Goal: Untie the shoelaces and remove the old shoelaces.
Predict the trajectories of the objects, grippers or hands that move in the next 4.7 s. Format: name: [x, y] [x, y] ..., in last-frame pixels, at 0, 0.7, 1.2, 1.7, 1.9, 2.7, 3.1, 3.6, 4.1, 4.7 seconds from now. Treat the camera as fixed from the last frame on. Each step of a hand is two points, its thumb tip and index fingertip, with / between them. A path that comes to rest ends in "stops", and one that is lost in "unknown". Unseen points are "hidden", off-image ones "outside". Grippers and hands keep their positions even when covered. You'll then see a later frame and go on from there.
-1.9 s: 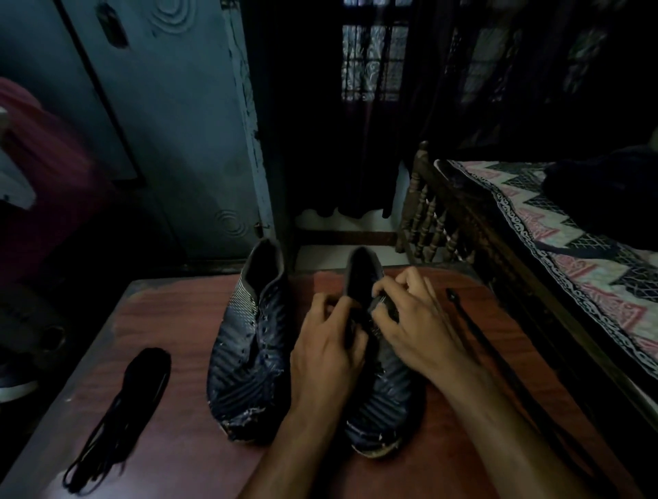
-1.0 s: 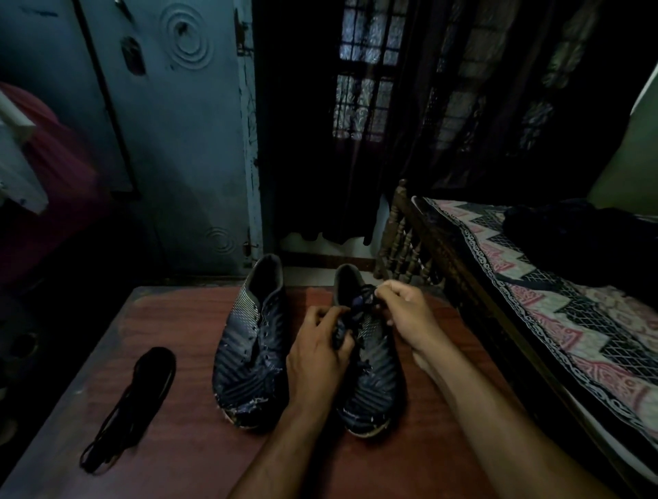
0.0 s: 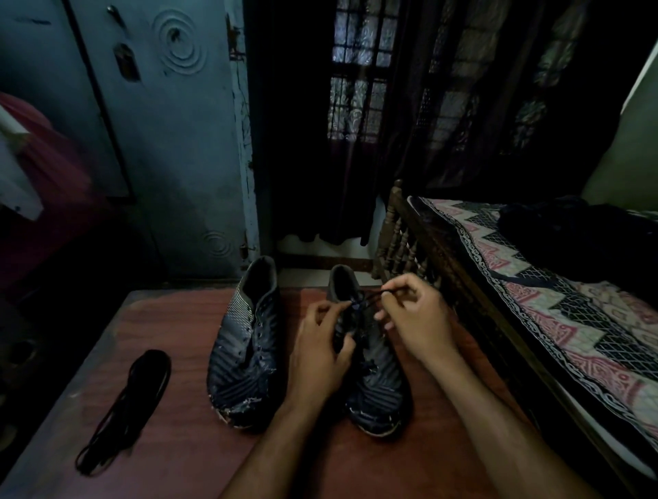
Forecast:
old black shoelace: [370, 301] [386, 301] [351, 314] [353, 317] [361, 320] [357, 324] [361, 323] [357, 328] stops
left hand: [351, 334]/[350, 301] [358, 333]/[357, 316] [298, 295]/[317, 306] [276, 305]/[272, 275] [314, 324]/[318, 281] [358, 326]/[356, 322] [365, 331]/[357, 321] [358, 327]/[356, 322] [343, 342]/[355, 317] [350, 332]/[354, 326]
right hand: [384, 295]/[384, 293] [398, 283]/[390, 279] [375, 314]/[383, 304] [372, 319]/[381, 330] [372, 288]/[377, 291] [365, 328]/[365, 322] [363, 330]/[363, 316] [359, 337]/[365, 330] [350, 338]/[365, 338] [355, 338]/[363, 341]

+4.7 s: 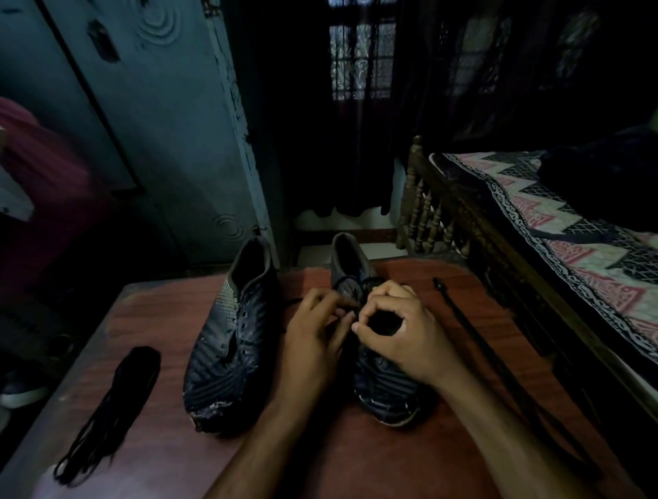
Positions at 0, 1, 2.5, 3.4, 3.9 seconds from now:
dark blue striped shoe: [372, 352] [376, 345] [376, 342] [376, 341] [375, 299]
old black shoelace: [357, 312] [355, 308] [361, 308] [356, 326] [328, 331]
left hand: [350, 316]/[353, 309] [355, 314]/[359, 320] [365, 312]/[361, 339] [356, 323]/[345, 340] [311, 283]/[355, 295]
right hand: [352, 324]/[362, 327] [350, 312]/[359, 332] [359, 302]/[360, 316] [355, 310]/[364, 319] [316, 351]/[320, 362]

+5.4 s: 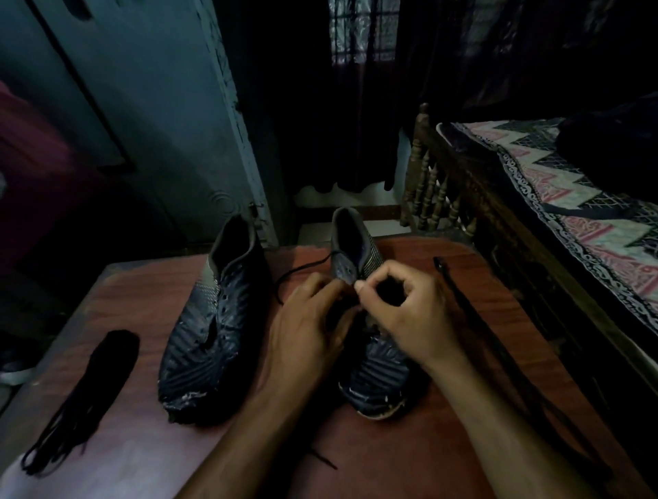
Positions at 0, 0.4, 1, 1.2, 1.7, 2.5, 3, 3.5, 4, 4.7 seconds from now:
dark blue striped shoe: [368, 329] [364, 332] [355, 343] [361, 330] [354, 342] [356, 335] [363, 332] [359, 319] [356, 322] [361, 316]
old black shoelace: [355, 289] [355, 299] [345, 305] [359, 299] [343, 305] [342, 304] [348, 318] [341, 304] [342, 300] [361, 305]
left hand: [359, 307]/[355, 293] [347, 313]/[356, 308] [346, 294]/[350, 298] [361, 308]/[361, 307] [345, 286]/[348, 314] [333, 277]/[350, 297] [348, 320]/[343, 329] [306, 294]/[297, 304] [262, 273]/[219, 233] [313, 303]/[335, 286]
right hand: [358, 284]/[368, 294] [350, 279]/[357, 296] [335, 312]/[347, 332] [354, 269]/[354, 302] [336, 311]/[350, 331] [339, 309]/[358, 329] [352, 281]/[368, 309] [368, 285]/[366, 282] [362, 299]/[346, 282] [424, 266]/[423, 277]

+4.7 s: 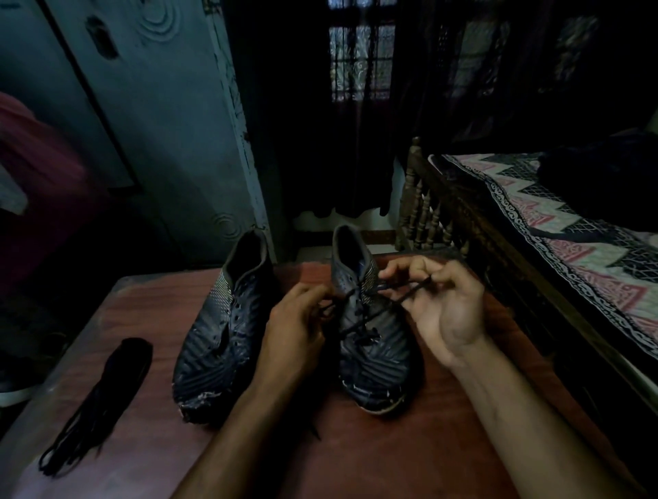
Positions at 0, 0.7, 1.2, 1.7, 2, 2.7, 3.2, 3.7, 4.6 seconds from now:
old black shoelace: [370, 311] [375, 315] [374, 328] [367, 324] [359, 304] [354, 305] [354, 307] [365, 316] [361, 320]
left hand: [323, 313]/[344, 296] [360, 325]/[369, 296] [347, 321]/[363, 293] [349, 304]/[347, 302] [356, 309]/[347, 300] [347, 303]/[343, 296] [348, 297]/[353, 315] [382, 324]/[377, 325] [366, 321]/[358, 334]
right hand: [427, 275]/[426, 286] [383, 290]/[401, 294] [374, 343]/[378, 331] [404, 390]/[361, 337] [361, 312]/[365, 294] [356, 305]/[359, 306] [358, 318]/[354, 316] [355, 295]/[359, 312] [353, 292]/[359, 316]

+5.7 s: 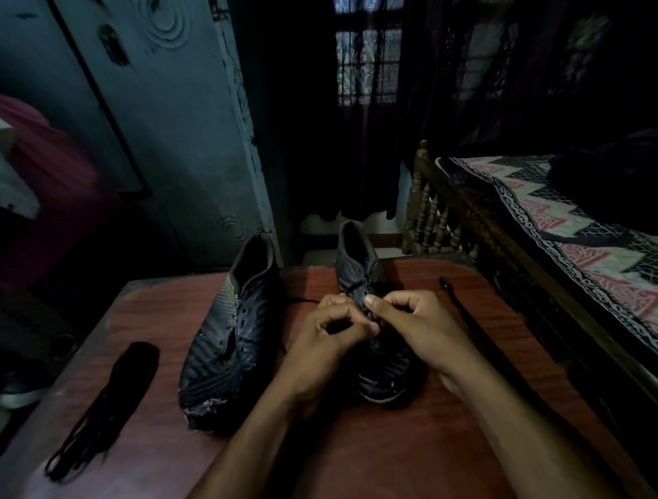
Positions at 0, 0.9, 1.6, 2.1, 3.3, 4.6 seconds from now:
dark blue striped shoe: [377, 331] [371, 330] [372, 318] [368, 327] [372, 334] [376, 333]
old black shoelace: [372, 322] [356, 320] [365, 338] [355, 324] [364, 313] [355, 328]
left hand: [380, 327]/[372, 338] [357, 317]/[348, 343] [362, 301]/[368, 314] [352, 308]/[363, 329] [351, 307]/[353, 311] [322, 304]/[328, 331]
right hand: [364, 294]/[369, 324] [363, 304]/[370, 330] [359, 333]/[368, 346] [357, 311]/[376, 338] [378, 299]/[386, 305] [383, 298]/[388, 273]

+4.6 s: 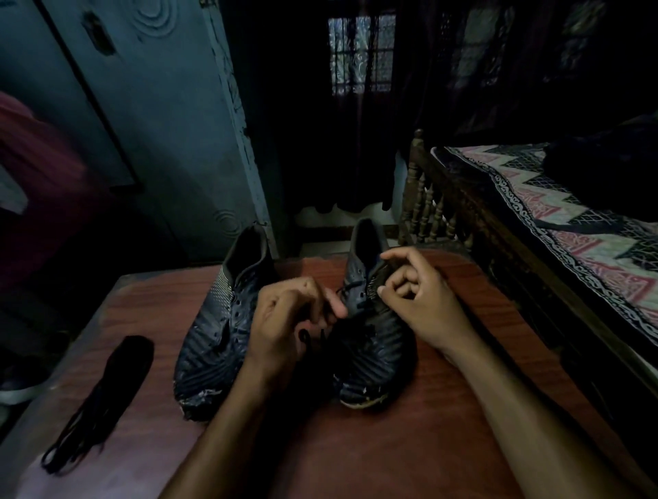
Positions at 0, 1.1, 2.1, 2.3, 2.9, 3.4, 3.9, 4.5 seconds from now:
dark blue striped shoe: [370, 322] [358, 311] [355, 307] [347, 301] [348, 315] [357, 318] [353, 314] [358, 314]
old black shoelace: [347, 317] [352, 298] [365, 302] [394, 320] [344, 299] [349, 301] stops
left hand: [314, 293]/[321, 320] [351, 304]/[353, 284] [334, 316]/[339, 284] [334, 304]/[336, 274] [340, 293]/[342, 300] [355, 316]/[351, 305] [348, 298]/[347, 301] [355, 306]/[352, 294]
right hand: [377, 287]/[382, 262] [359, 303]/[353, 292] [396, 288]/[407, 317] [423, 261]/[428, 297] [349, 307]/[346, 284] [356, 300]/[350, 290] [355, 296]/[346, 285] [360, 293]/[368, 297]

